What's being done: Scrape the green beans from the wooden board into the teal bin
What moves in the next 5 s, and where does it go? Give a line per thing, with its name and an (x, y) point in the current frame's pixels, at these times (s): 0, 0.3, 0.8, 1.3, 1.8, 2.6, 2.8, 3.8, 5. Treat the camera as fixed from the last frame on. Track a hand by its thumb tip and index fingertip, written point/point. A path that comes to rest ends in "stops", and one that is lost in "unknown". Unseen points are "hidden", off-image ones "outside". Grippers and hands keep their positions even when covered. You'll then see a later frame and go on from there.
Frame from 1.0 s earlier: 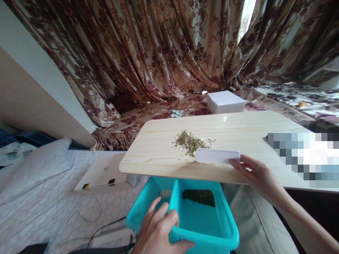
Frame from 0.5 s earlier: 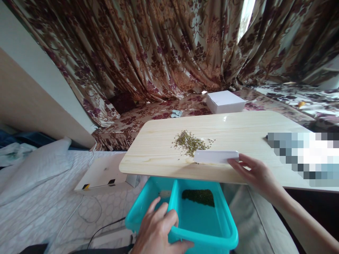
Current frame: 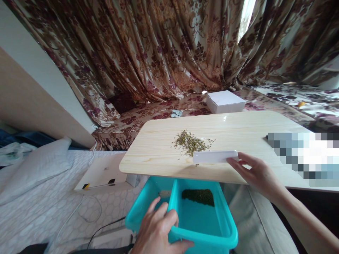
white plastic scraper: (215, 157) (215, 153) (213, 153) (220, 158) (215, 168) (206, 162) (199, 154) (221, 151) (223, 159)
teal two-compartment bin: (182, 213) (182, 213) (181, 213) (179, 212) (177, 212) (173, 210) (168, 209) (202, 215) (185, 214)
left hand: (182, 240)/(173, 229) (182, 240)/(173, 229) (181, 239)/(173, 228) (179, 238)/(170, 230) (177, 237)/(169, 228) (174, 236)/(165, 227) (169, 233)/(160, 225) (196, 227)/(189, 232) (185, 242)/(175, 230)
right hand: (227, 160)/(226, 162) (227, 155)/(225, 157) (226, 156)/(224, 159) (231, 161)/(230, 164) (229, 168)/(227, 171) (218, 165)/(216, 169) (210, 157)/(209, 161) (233, 157)/(231, 160) (236, 163)/(232, 166)

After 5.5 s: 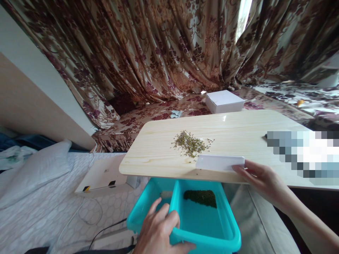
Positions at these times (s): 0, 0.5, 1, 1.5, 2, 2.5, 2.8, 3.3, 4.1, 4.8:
white plastic scraper: (220, 163) (218, 155) (214, 160) (209, 154) (224, 154) (212, 146) (220, 144) (210, 140) (220, 152) (224, 154)
teal two-compartment bin: (185, 214) (184, 214) (180, 213) (177, 211) (187, 215) (209, 216) (208, 215) (208, 215) (203, 217) (192, 215)
left hand: (184, 243)/(175, 233) (183, 240)/(174, 232) (179, 239)/(170, 229) (177, 238)/(168, 227) (193, 246)/(179, 231) (198, 229)/(194, 234) (201, 230)/(194, 234) (198, 230)/(194, 234) (202, 237)/(190, 235) (196, 240)/(181, 232)
right hand: (234, 168)/(228, 167) (230, 160)/(227, 161) (227, 164)/(224, 168) (221, 157)/(219, 161) (236, 161)/(233, 163) (224, 151)/(220, 153) (231, 149)/(228, 152) (222, 144)/(218, 145) (234, 154)/(231, 157) (238, 158)/(234, 160)

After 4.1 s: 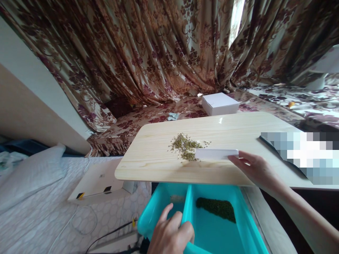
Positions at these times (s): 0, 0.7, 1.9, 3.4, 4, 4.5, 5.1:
white plastic scraper: (217, 154) (220, 157) (218, 158) (213, 174) (202, 155) (215, 168) (222, 157)
teal two-compartment bin: (200, 222) (190, 220) (191, 221) (186, 221) (169, 215) (179, 218) (198, 222)
left hand: (200, 243)/(187, 242) (194, 247)/(178, 238) (196, 249)/(180, 240) (192, 251)/(177, 239) (173, 241)/(161, 234) (187, 247)/(172, 236) outside/(187, 237)
right hand: (230, 156)/(227, 159) (233, 160)/(230, 162) (231, 162)/(230, 165) (225, 174)/(222, 177) (213, 159)/(213, 163) (230, 169)/(227, 169) (236, 160)/(231, 160)

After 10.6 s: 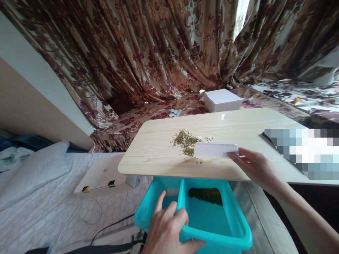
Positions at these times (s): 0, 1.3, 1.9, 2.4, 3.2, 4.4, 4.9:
white plastic scraper: (216, 150) (223, 156) (225, 154) (225, 156) (226, 153) (227, 150) (220, 152)
teal two-compartment bin: (192, 212) (191, 210) (202, 212) (206, 217) (203, 212) (196, 208) (194, 207)
left hand: (199, 240)/(183, 229) (199, 233)/(187, 226) (213, 239)/(198, 231) (216, 246)/(204, 240) (208, 240)/(203, 235) (199, 228)/(195, 229) (198, 226)/(194, 227)
right hand: (227, 152)/(224, 154) (237, 162)/(233, 166) (238, 161)/(233, 159) (239, 162)/(234, 159) (241, 161)/(235, 159) (240, 159)/(236, 159) (233, 158)/(231, 161)

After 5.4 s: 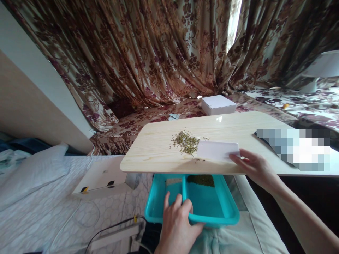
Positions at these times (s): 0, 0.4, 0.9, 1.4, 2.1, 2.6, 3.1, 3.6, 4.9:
white plastic scraper: (218, 151) (219, 153) (215, 156) (214, 164) (215, 152) (212, 150) (211, 153) (212, 149) (209, 148)
right hand: (230, 155)/(228, 159) (230, 157)/(228, 160) (227, 159)/(224, 162) (228, 167)/(222, 165) (226, 158)/(224, 159) (222, 155)/(220, 158) (223, 157)/(220, 159) (223, 154)/(220, 156) (220, 153)/(217, 155)

